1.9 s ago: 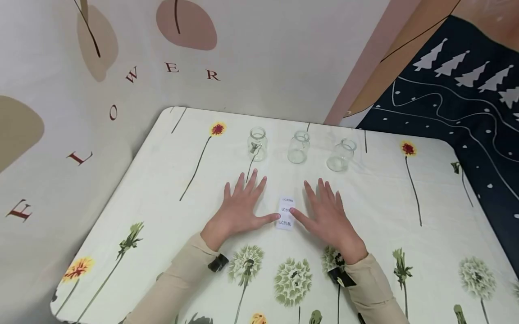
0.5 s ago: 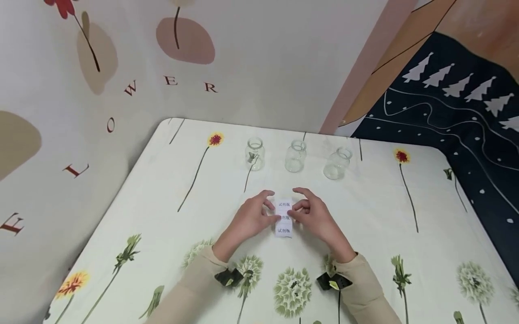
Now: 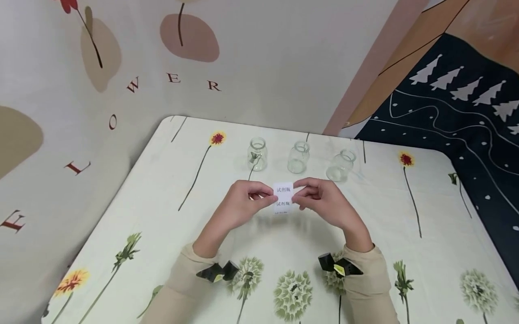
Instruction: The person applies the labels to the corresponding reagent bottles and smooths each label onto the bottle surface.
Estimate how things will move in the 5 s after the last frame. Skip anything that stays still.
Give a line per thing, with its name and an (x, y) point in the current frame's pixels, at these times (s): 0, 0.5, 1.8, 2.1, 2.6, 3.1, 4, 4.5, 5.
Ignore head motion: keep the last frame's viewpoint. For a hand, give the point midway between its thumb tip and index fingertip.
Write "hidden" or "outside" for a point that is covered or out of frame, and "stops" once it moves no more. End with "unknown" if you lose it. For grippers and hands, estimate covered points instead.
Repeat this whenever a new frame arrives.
white label backing sheet: (282, 199) (284, 198) (286, 207) (285, 208) (285, 210) (285, 210) (288, 198) (285, 201) (286, 203)
left hand: (270, 200) (270, 198) (280, 201) (280, 202) (281, 203) (279, 199) (278, 197) (277, 194) (270, 189)
right hand: (286, 195) (283, 202) (284, 205) (285, 209) (285, 207) (284, 206) stops

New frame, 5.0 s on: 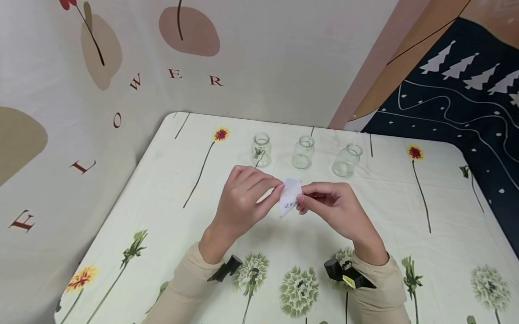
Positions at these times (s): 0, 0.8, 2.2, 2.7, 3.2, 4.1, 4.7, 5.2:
white label backing sheet: (290, 200) (276, 211) (277, 224) stops
small white printed label: (290, 185) (277, 175) (287, 190) (284, 178) (279, 181) (271, 177) (259, 162) (262, 155)
small white printed label: (289, 204) (275, 208) (277, 220) stops
left hand: (274, 186) (262, 176) (276, 190) (267, 178) (263, 179) (258, 176) (246, 165) (249, 156)
right hand: (291, 200) (275, 199) (285, 183) (286, 182) (280, 184) (272, 177) (260, 162) (262, 154)

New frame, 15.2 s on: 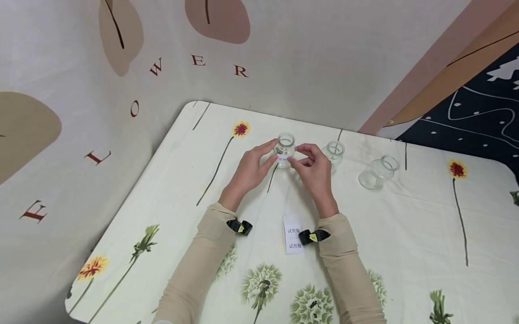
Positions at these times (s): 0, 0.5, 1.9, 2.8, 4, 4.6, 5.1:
white label backing sheet: (293, 233) (293, 233) (293, 233) (294, 233) (322, 208) stops
small white printed label: (293, 230) (293, 230) (293, 230) (294, 231) (322, 205) (324, 206) (324, 201)
right hand: (286, 154) (286, 154) (290, 161) (288, 220) (323, 206) (323, 220) (322, 218)

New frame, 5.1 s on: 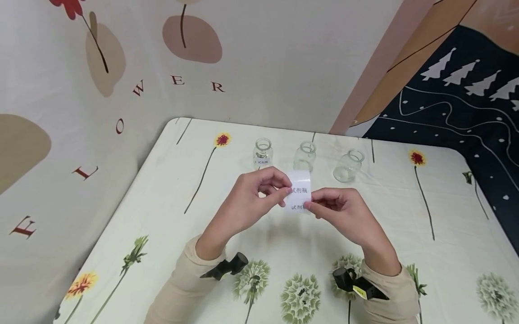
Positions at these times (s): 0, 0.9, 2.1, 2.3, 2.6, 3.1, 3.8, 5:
white label backing sheet: (298, 192) (301, 208) (294, 200) (293, 201) (282, 214) (262, 238) stops
small white printed label: (298, 190) (304, 199) (293, 186) (292, 184) (287, 182) (289, 184) (301, 185) (310, 176)
left hand: (283, 192) (297, 204) (279, 185) (277, 183) (274, 179) (275, 180) (293, 193) (296, 177)
right hand: (299, 206) (299, 207) (295, 209) (294, 210) (282, 219) (273, 222) (298, 187) (311, 176)

